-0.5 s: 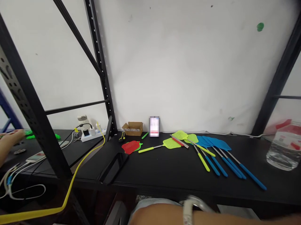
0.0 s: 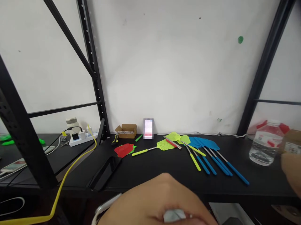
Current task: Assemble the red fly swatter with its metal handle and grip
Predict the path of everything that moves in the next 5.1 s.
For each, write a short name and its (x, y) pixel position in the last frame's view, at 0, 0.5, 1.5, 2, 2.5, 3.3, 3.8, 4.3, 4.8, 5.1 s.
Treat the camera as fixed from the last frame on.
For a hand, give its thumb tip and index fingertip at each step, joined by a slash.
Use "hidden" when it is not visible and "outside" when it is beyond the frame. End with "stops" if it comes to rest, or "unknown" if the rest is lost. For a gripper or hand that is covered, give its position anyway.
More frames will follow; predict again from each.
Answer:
red fly swatter head: (124, 150) (124, 150) (124, 150) (124, 150) (124, 150) (123, 149) (133, 150) (135, 147) (141, 150) (142, 151)
yellow-green fly swatter: (154, 148) (155, 147) (142, 143) (154, 152) (160, 155) stops
green fly swatter head: (132, 150) (132, 150) (132, 150) (132, 150) (132, 150) (133, 149) (139, 150) (140, 152) stops
left hand: outside (143, 154)/(146, 149) (129, 151)/(130, 152) (148, 166)/(152, 158) (166, 174)/(169, 168) (132, 155)/(130, 150) (137, 157)/(138, 152) (135, 154)/(137, 153) (137, 145)/(137, 146) (137, 151)/(137, 149)

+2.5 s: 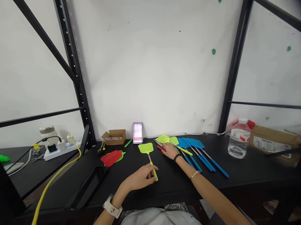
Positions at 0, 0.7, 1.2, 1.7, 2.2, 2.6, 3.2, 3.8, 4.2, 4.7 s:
red fly swatter head: (111, 157) (111, 157) (121, 158) (124, 154) (130, 156) (131, 158) (122, 158) (118, 159) (121, 161) (135, 156)
left hand: (155, 179)/(159, 172) (121, 163)/(119, 157) (126, 164)/(127, 159) (124, 161)/(126, 160) (126, 152)/(126, 153) (126, 158)/(126, 156) (121, 155)/(123, 153) (118, 154)/(119, 153) (119, 162)/(122, 149) (136, 156)/(134, 153)

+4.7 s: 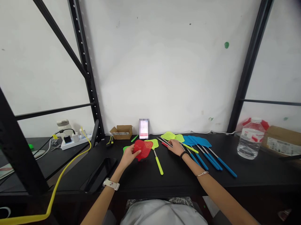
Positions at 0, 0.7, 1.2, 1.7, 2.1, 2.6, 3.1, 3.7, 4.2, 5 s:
red fly swatter head: (142, 149) (140, 148) (136, 147) (135, 147) (135, 147) (133, 147) (134, 147) (142, 146) (140, 146) (127, 129)
telescopic metal handle: (164, 141) (164, 142) (164, 142) (164, 142) (163, 142) (163, 142) (164, 142) (164, 141) (164, 140) (141, 150)
left hand: (142, 150)/(141, 147) (142, 152)/(139, 150) (137, 149)/(136, 148) (135, 149)/(134, 148) (135, 149)/(135, 148) (133, 149)/(133, 148) (133, 149)/(134, 148) (141, 148)/(142, 146) (140, 149)/(140, 147) (130, 136)/(127, 134)
right hand: (168, 146)/(169, 144) (168, 147)/(169, 146) (168, 146)/(169, 146) (168, 144)/(169, 144) (168, 144)/(169, 145) (167, 146)/(168, 146) (167, 147)/(167, 145) (169, 145)/(168, 144) (169, 143)/(168, 143) (144, 157)/(142, 153)

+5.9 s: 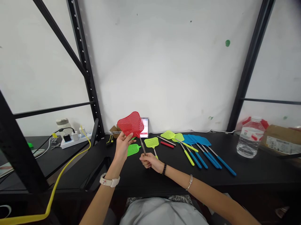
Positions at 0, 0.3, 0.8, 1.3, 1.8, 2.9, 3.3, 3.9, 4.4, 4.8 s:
red fly swatter head: (131, 124) (132, 124) (133, 124) (133, 124) (134, 125) (138, 127) (138, 128) (139, 128) (137, 129) (135, 130)
telescopic metal handle: (143, 149) (144, 149) (144, 149) (144, 149) (146, 154) stops
left hand: (134, 133)/(131, 128) (135, 133)/(133, 129) (136, 134)/(133, 129) (136, 133)/(133, 130) (137, 134)/(134, 129) (147, 143)/(148, 142) (153, 148)/(157, 154) (155, 145)/(155, 154) stops
right hand: (140, 159)/(146, 159) (140, 159)/(146, 159) (139, 160)/(145, 160) (139, 160)/(145, 160) (151, 136)/(151, 127) (130, 113)/(139, 120) (131, 113)/(138, 121) (133, 113)/(140, 121) (129, 115)/(137, 123) (129, 115)/(136, 123)

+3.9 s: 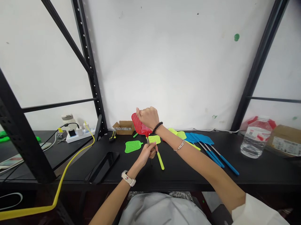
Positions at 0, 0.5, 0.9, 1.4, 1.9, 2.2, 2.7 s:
red fly swatter head: (142, 124) (139, 126) (138, 126) (149, 121) (168, 136) stops
telescopic metal handle: (150, 151) (149, 151) (148, 151) (152, 148) (158, 161) (159, 160) (162, 161)
left hand: (157, 142)/(157, 151) (157, 143)/(156, 152) (157, 143)/(155, 152) (158, 144)/(157, 151) (164, 154)/(165, 154) (164, 154)/(165, 153) (167, 156)/(169, 155)
right hand: (136, 110)/(142, 118) (132, 111)/(139, 119) (131, 111)/(138, 120) (146, 107)/(150, 117) (169, 125)/(168, 131) stops

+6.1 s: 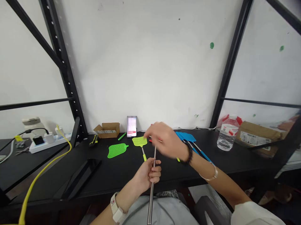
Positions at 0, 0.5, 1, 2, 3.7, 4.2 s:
red fly swatter head: hidden (182, 121) (175, 127) (212, 129) (173, 164) hidden
telescopic metal handle: (152, 183) (150, 154) (126, 150) (143, 147) (98, 145) (70, 147)
left hand: (155, 160)/(160, 164) (154, 154)/(153, 161) (138, 147)/(134, 153) (113, 156)/(111, 158) (52, 127)/(62, 134) (18, 138)/(21, 145)

